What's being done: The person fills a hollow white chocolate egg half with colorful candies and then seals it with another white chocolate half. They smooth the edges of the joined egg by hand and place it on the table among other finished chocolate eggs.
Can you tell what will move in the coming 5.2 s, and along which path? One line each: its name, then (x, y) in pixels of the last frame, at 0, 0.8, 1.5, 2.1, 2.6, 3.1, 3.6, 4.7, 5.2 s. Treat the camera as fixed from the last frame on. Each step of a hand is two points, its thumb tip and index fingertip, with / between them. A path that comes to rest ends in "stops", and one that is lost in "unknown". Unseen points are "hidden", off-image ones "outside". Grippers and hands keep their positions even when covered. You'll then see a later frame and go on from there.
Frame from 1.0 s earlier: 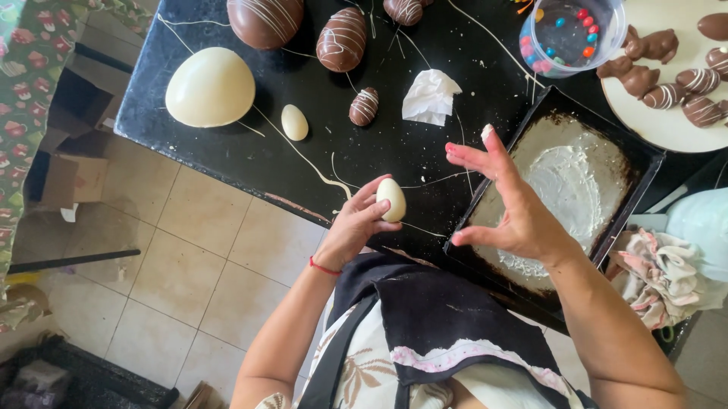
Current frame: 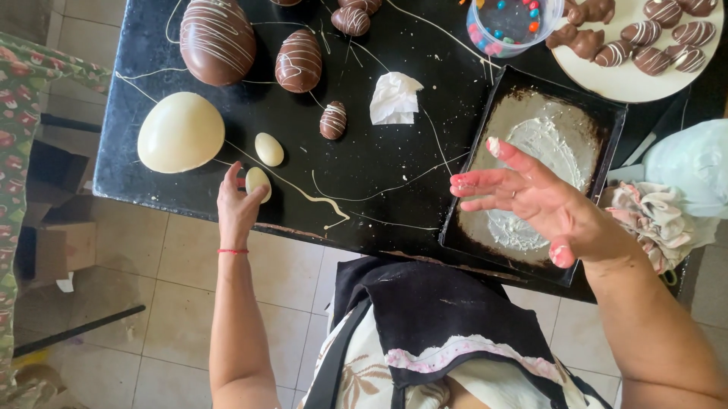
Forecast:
crumpled white and pink cloth: (648, 224) (648, 224) (648, 224) (648, 224) (648, 224) (648, 224) (639, 239) (662, 253) (656, 232)
plastic bag with pale green contents: (690, 170) (690, 170) (690, 170) (690, 170) (690, 170) (690, 170) (690, 170) (690, 170) (713, 180)
left hand: (263, 186)/(238, 164) (442, 308)/(430, 279) outside outside outside (566, 378)/(563, 357) (663, 230)/(675, 203) (665, 249)/(647, 236) (650, 235)/(632, 223)
right hand: (560, 257)/(490, 145) outside/(472, 301) outside outside outside/(615, 383) (673, 242)/(680, 223) (686, 250)/(684, 244) (690, 255)/(701, 252) outside/(727, 136)

